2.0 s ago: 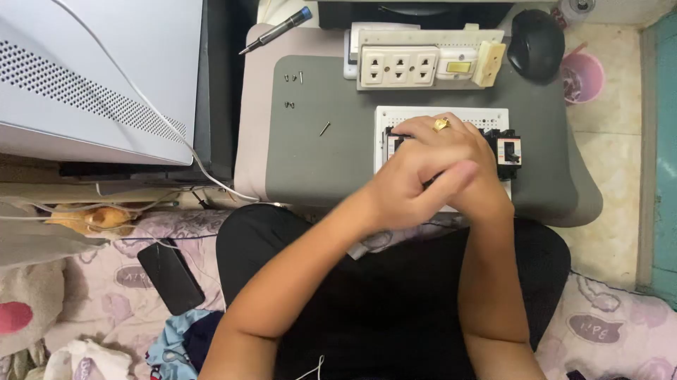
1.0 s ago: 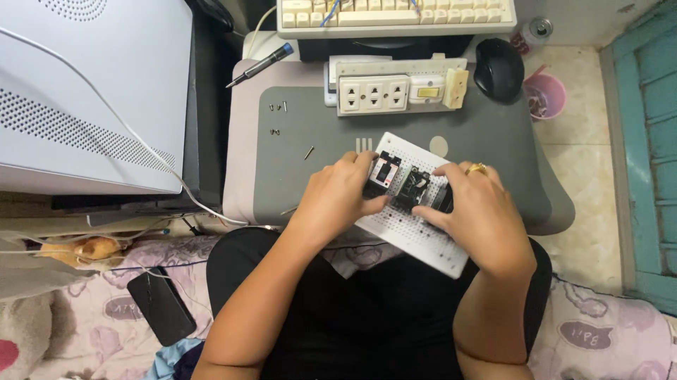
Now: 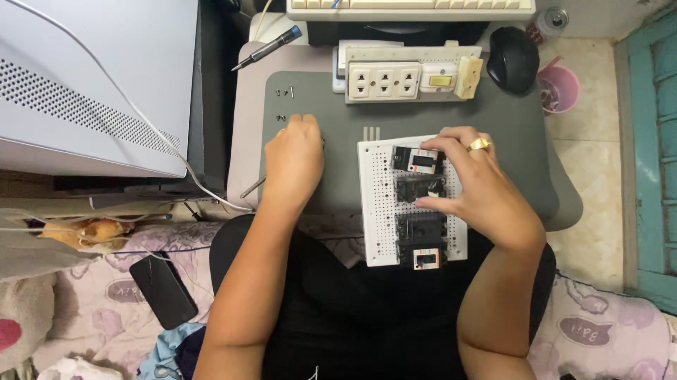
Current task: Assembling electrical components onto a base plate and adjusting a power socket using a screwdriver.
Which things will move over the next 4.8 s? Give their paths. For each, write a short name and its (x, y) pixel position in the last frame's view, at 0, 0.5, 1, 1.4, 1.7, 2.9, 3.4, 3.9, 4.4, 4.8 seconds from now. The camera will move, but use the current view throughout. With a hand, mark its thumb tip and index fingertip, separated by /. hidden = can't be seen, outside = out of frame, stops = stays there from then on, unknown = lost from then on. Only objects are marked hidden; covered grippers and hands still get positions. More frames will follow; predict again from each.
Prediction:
white perforated base plate with breakers: (413, 202) (416, 203) (402, 197) (376, 188) (370, 167) (369, 161) stops
black circuit breaker with white and orange label: (419, 160) (415, 152) (430, 152) (424, 157) (418, 158) (421, 151) (420, 153) (413, 156) (427, 166) hidden
black-handled screwdriver: (255, 187) (273, 216) (272, 229) (272, 241) hidden hidden (343, 192) (383, 166) (437, 132) (438, 130)
left hand: (308, 144)/(307, 142) (360, 170)/(356, 170) (376, 145)/(372, 142) (353, 199)/(348, 187) (332, 168)/(328, 162) (430, 162)/(410, 177) (430, 162)/(414, 174) (415, 159)/(422, 155) (459, 120)/(451, 137) (459, 117)/(449, 133)
right hand: (422, 209)/(424, 149) (444, 172)/(444, 133) (433, 203)/(447, 149) (406, 200)/(442, 179) (391, 190)/(437, 193) (417, 188)/(431, 152) (418, 193)/(432, 154) (415, 189)/(430, 156) (415, 188)/(431, 151) (420, 187)/(422, 139)

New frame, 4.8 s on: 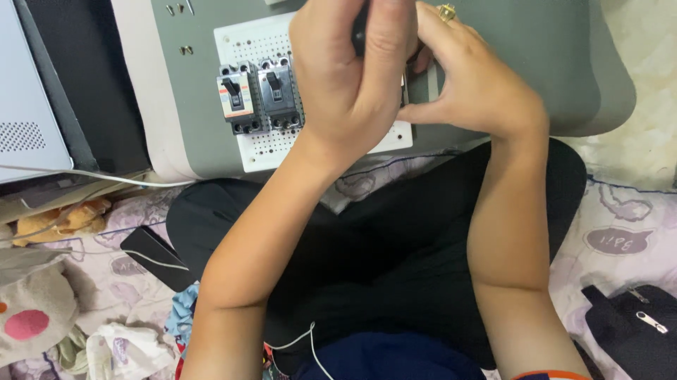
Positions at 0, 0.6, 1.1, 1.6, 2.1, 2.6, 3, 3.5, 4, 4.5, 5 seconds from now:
black-handled screwdriver: (361, 32) hidden hidden (376, 74) (392, 83) (385, 83) (390, 92) (382, 92) hidden hidden hidden
left hand: outside/(389, 31) (405, 15)/(403, 13) (407, 33)/outside (416, 55)/(446, 41) (431, 87)/(435, 55) (429, 83)/(428, 67) (434, 94)/(435, 65) (440, 88)/(446, 85) (436, 87)/(435, 78) (444, 94)/(456, 91) (435, 84)/(444, 91)
right hand: (394, 112)/(386, 38) (398, 108)/(398, 47) (399, 104)/(391, 29) (386, 110)/(389, 47) (391, 108)/(387, 46) (390, 110)/(392, 56) (394, 109)/(392, 52) (397, 104)/(384, 45) (392, 111)/(377, 47) stops

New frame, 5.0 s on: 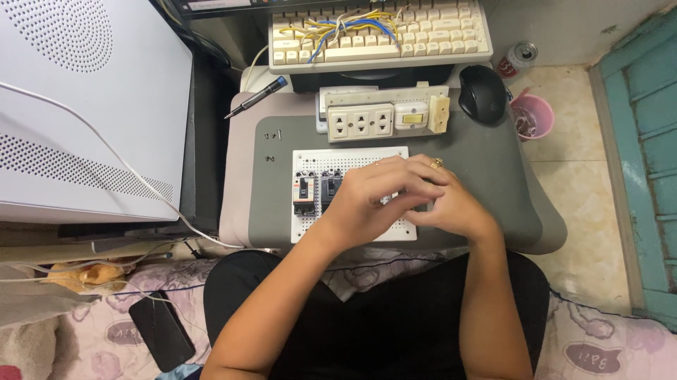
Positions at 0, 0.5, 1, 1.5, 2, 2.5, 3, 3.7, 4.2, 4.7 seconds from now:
left hand: (439, 193)/(444, 196) (447, 199)/(444, 189) (444, 201)/(447, 191) (440, 196)/(452, 190) (428, 193)/(438, 188) (436, 190)/(447, 184) (437, 198)/(450, 194) (448, 209)/(446, 196) (420, 183)/(434, 193) (437, 169)/(420, 210)
right hand: (399, 213)/(395, 176) (404, 213)/(395, 177) (401, 212)/(394, 177) (399, 211)/(396, 171) (401, 213)/(395, 175) (402, 211)/(397, 177) (402, 212)/(401, 178) (405, 213)/(404, 179) (401, 216)/(406, 174) (399, 219)/(408, 181)

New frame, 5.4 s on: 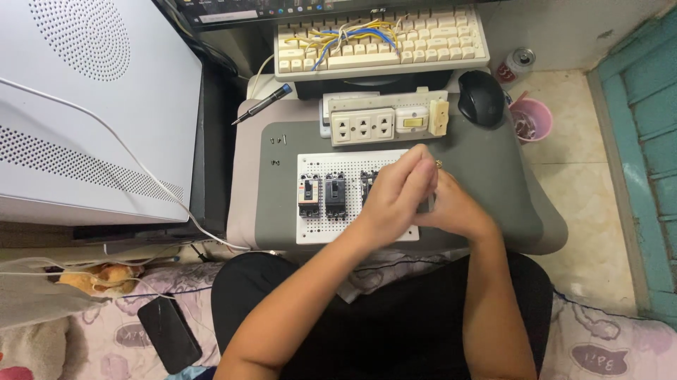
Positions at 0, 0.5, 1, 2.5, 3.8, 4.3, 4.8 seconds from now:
black-handled screwdriver: hidden hidden hidden hidden (428, 199) (419, 189) (411, 176)
left hand: (426, 159)/(430, 186) (454, 187)/(416, 219) (436, 173)/(422, 210) (437, 178)/(424, 210) (460, 198)/(432, 219) (443, 171)/(430, 203) (425, 157)/(426, 182)
right hand: (400, 217)/(409, 184) (399, 211)/(401, 185) (396, 222)/(395, 178) (402, 220)/(393, 170) (403, 215)/(399, 177) (399, 218)/(404, 183) (399, 222)/(404, 173)

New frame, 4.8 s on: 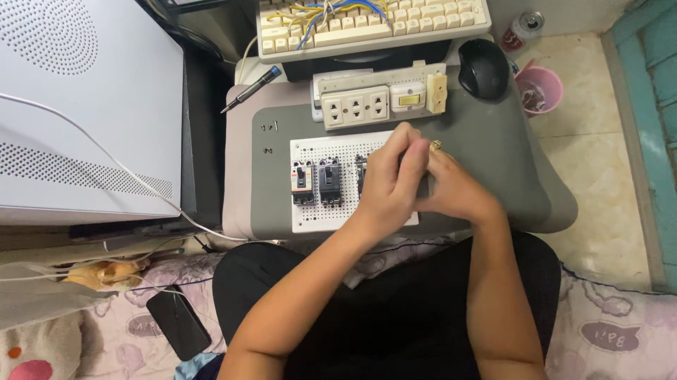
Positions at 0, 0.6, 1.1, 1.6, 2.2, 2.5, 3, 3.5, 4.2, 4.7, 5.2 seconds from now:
black-handled screwdriver: (403, 159) (412, 177) hidden hidden hidden hidden hidden hidden hidden hidden hidden
left hand: (417, 138)/(420, 165) (442, 162)/(423, 195) (362, 119)/(378, 149) (395, 111)/(404, 139) (436, 99)/(425, 137) (422, 91)/(431, 121) (411, 86)/(422, 117) (429, 100)/(417, 135) (406, 89)/(418, 120) (414, 84)/(420, 120) (443, 101)/(427, 141)

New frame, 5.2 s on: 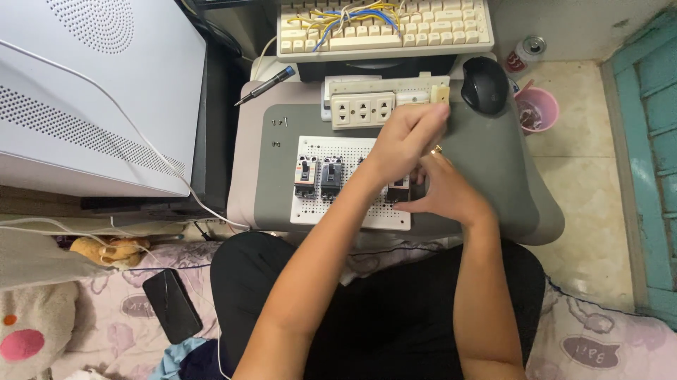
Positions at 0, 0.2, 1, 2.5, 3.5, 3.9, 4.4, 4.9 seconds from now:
left hand: (445, 107)/(427, 143) (436, 99)/(429, 132) (421, 93)/(418, 131) (430, 99)/(416, 137) (403, 101)/(421, 129) (438, 103)/(433, 133) (425, 100)/(423, 134) (425, 107)/(431, 133)
right hand: (397, 210)/(406, 168) (402, 206)/(404, 150) (397, 207)/(400, 156) (402, 207)/(402, 151) (393, 206)/(400, 159) (403, 205)/(404, 155) (393, 210)/(405, 169) (387, 204)/(400, 149)

